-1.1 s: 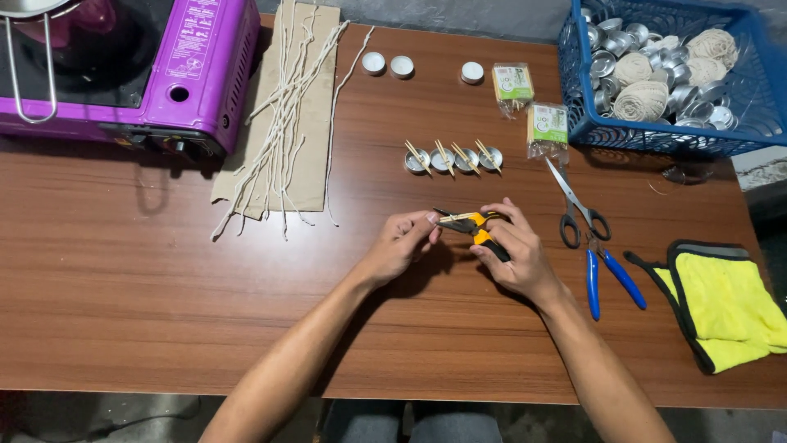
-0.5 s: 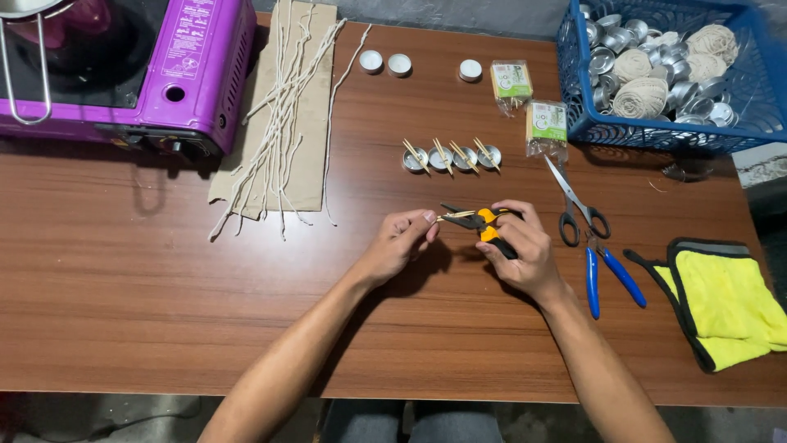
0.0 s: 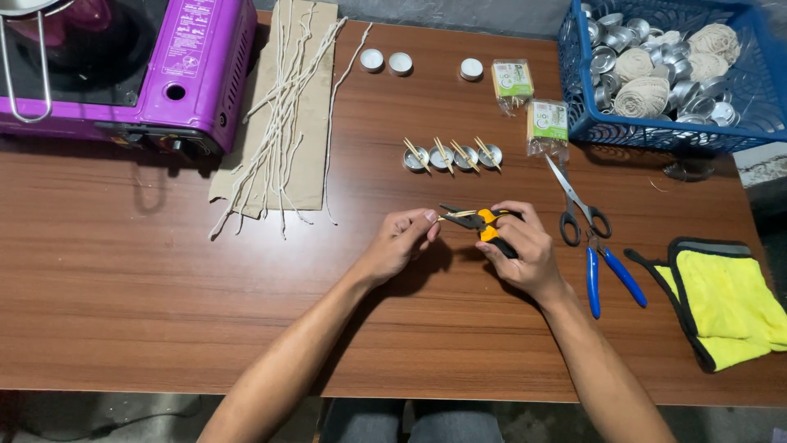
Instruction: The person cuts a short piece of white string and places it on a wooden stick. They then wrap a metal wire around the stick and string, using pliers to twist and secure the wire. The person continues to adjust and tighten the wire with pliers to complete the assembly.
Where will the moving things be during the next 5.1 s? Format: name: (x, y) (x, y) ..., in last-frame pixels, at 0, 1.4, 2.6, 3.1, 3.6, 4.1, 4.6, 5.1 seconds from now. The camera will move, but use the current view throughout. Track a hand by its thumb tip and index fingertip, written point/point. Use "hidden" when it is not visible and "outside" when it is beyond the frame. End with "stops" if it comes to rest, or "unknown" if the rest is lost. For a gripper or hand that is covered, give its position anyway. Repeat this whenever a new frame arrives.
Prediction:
yellow and black needle-nose pliers: (484, 225) (483, 225) (476, 241) (474, 239) (478, 239) stops
right hand: (473, 242)/(489, 245) (475, 241)/(492, 244) (483, 246)/(493, 272) (488, 246)/(492, 275) (493, 245)/(474, 264) (488, 239)/(462, 260) (486, 237)/(471, 266) (484, 245)/(473, 271)

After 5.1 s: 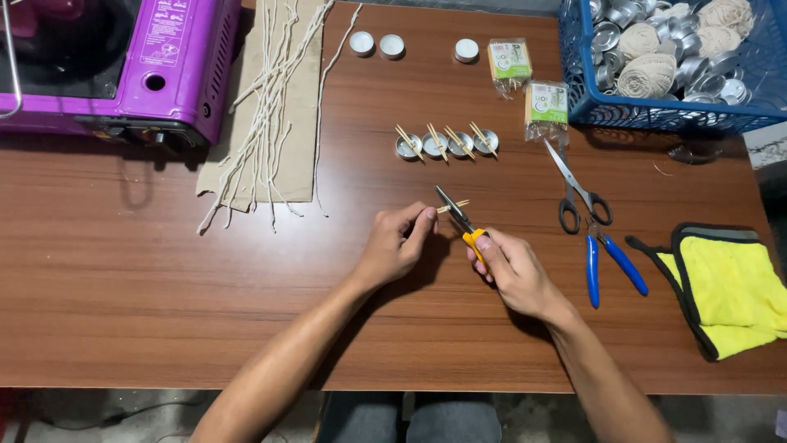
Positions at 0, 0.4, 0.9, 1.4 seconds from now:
yellow and black needle-nose pliers: (472, 234) (474, 227) (477, 224) (543, 187)
right hand: (478, 235)/(467, 261) (485, 231)/(462, 245) (488, 229)/(469, 245) (533, 199)/(551, 206)

